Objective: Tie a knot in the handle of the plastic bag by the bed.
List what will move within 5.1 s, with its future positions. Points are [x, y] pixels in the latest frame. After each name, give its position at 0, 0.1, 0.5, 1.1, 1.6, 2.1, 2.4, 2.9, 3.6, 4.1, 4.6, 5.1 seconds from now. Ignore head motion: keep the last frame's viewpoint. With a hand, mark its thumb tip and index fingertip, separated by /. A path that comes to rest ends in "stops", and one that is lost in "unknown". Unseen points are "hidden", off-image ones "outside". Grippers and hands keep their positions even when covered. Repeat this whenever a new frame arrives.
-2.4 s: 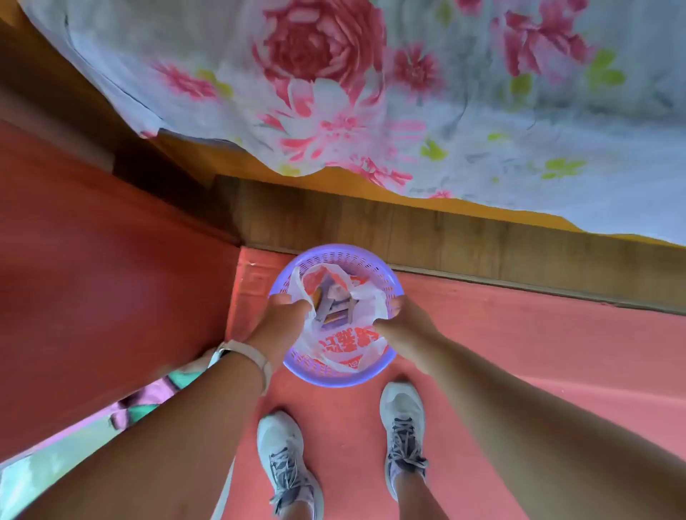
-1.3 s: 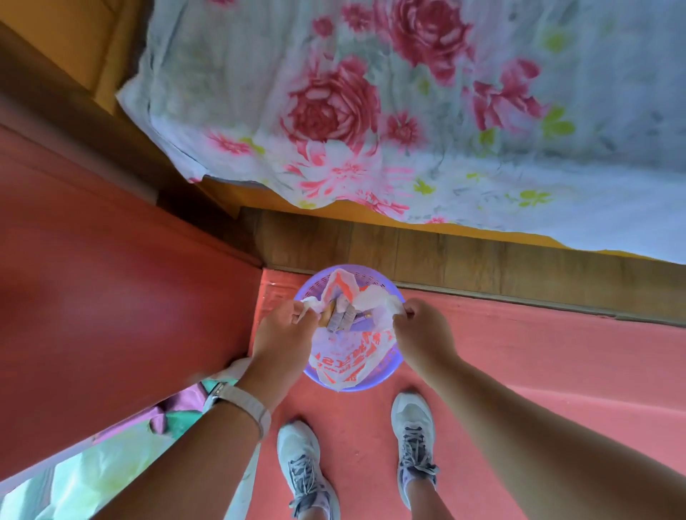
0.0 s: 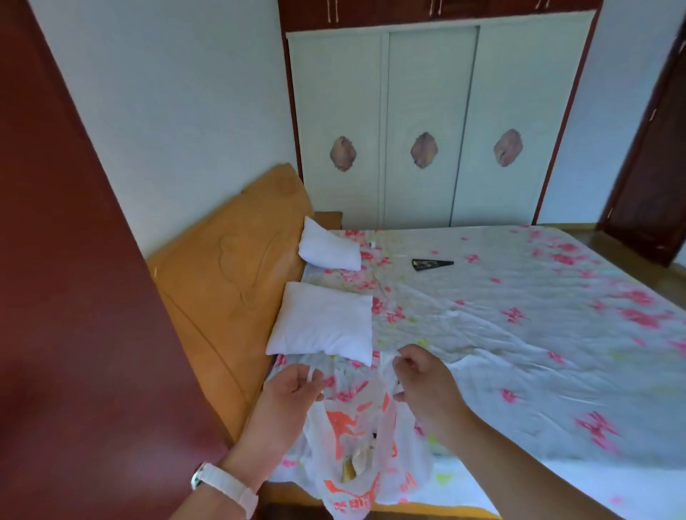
white plastic bag with orange print: [359, 445] [372, 443] [390, 450] [399, 445] [374, 462] [346, 447] [365, 450] [357, 458] [351, 458] [361, 462] [369, 464] [362, 442]
left hand: [322, 380]/[324, 391] [335, 388]/[341, 383] [367, 378]/[371, 357] [383, 344]/[387, 363] [376, 326]/[366, 358] [330, 325]/[328, 340] [329, 311]/[341, 319] [350, 302]/[357, 300] [324, 338]/[316, 351] [301, 314]/[310, 337] [371, 382]/[358, 330] [346, 359]/[346, 327]
right hand: [399, 362]/[396, 374] [395, 352]/[400, 369] [394, 341]/[398, 360] [396, 324]/[408, 334] [358, 370]/[362, 379] [363, 336]/[360, 358] [356, 314]/[355, 340] [336, 346]/[329, 358] [316, 340]/[331, 360] [336, 344]/[363, 357] [339, 341]/[336, 363] [345, 327]/[338, 326]

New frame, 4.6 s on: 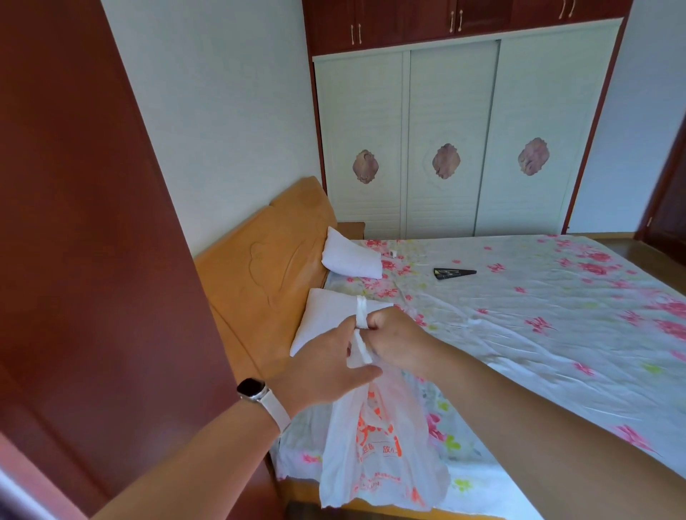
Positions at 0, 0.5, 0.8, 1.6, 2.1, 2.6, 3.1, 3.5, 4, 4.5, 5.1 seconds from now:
white plastic bag with orange print: [381, 436] [375, 420] [376, 416] [366, 397] [392, 405] [380, 401] [391, 392] [392, 409] [403, 403] [388, 430] [370, 468]
left hand: [383, 366]/[373, 322] [362, 347]/[362, 319] [355, 337]/[353, 329] [352, 311]/[353, 313] [374, 313]/[373, 313] [365, 298]/[367, 312] [317, 292]/[323, 310] [312, 333]/[308, 343] [310, 337]/[304, 346] [369, 304]/[383, 312] [370, 333]/[370, 348]
right hand: [356, 331]/[353, 350] [361, 321]/[356, 320] [356, 309]/[365, 296] [355, 317]/[366, 324] [364, 303]/[354, 291] [375, 296]/[363, 304] [403, 287]/[402, 286] [438, 316]/[435, 318] [466, 325]/[463, 328] [389, 314]/[388, 323] [368, 331]/[366, 332]

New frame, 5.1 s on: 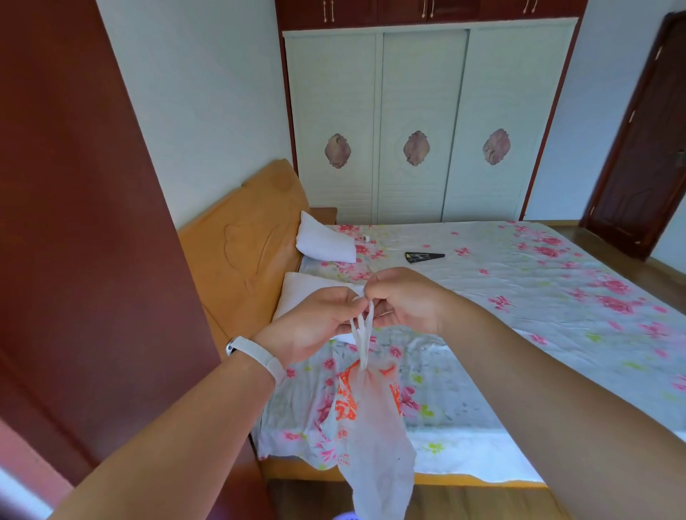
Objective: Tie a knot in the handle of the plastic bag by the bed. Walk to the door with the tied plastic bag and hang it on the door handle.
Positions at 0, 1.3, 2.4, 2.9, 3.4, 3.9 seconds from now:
white plastic bag with orange print: [373, 423] [590, 495] outside outside outside outside
left hand: [368, 300]/[368, 314] [627, 322]/[640, 324] outside outside outside outside
right hand: [365, 300]/[364, 300] [579, 426]/[601, 439] outside outside outside outside

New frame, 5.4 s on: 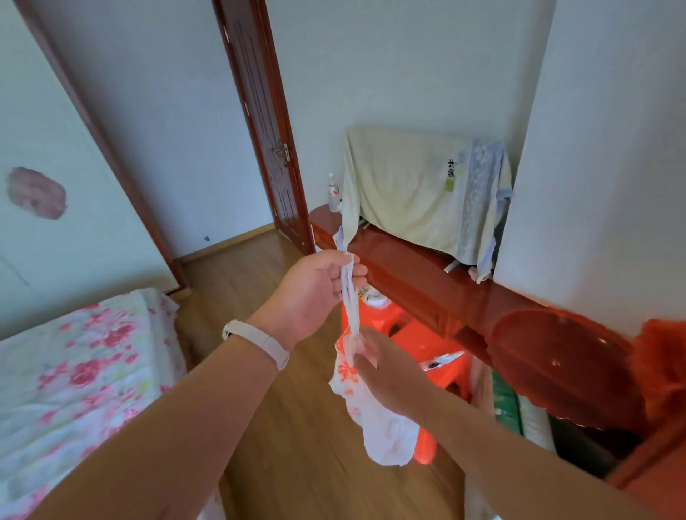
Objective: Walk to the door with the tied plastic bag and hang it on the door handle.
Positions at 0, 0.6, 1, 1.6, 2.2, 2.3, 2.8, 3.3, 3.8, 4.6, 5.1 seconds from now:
white plastic bag with orange print: [373, 407] [300, 305] [251, 253] [250, 220] [253, 192] [253, 192] [233, 177] [239, 176] [250, 162] [263, 159] [274, 173]
left hand: [351, 260]/[363, 263] [289, 208]/[299, 214] [246, 183]/[255, 185] [241, 168]/[247, 171] [244, 151]/[249, 152] [244, 151]/[249, 152] [232, 141]/[236, 143] [238, 145]/[242, 146] [252, 137]/[255, 138] [271, 137]/[271, 137] [283, 156]/[283, 156]
right hand: [358, 352]/[351, 328] [297, 283]/[300, 262] [257, 244]/[259, 228] [248, 216]/[246, 209] [254, 191]/[251, 186] [253, 191]/[251, 187] [241, 176]/[241, 173] [244, 176]/[245, 173] [256, 164]/[257, 162] [273, 162]/[278, 160] [282, 178]/[286, 178]

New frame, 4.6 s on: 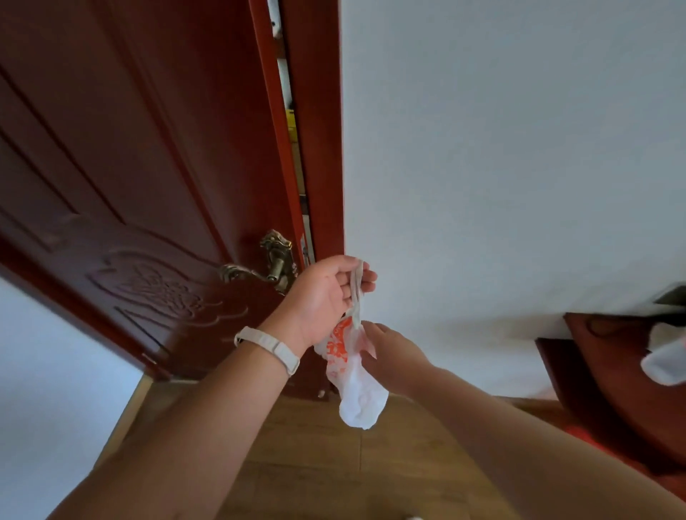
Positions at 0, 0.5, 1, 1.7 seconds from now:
white plastic bag with orange print: [353, 375] [357, 370] [372, 370] [371, 387]
left hand: [359, 266]/[369, 271] [362, 295]/[370, 300] [368, 357]/[368, 365] [360, 380]/[362, 382]
right hand: [362, 346]/[357, 321] [365, 357]/[360, 343] [380, 380]/[377, 368] [388, 393]/[389, 386]

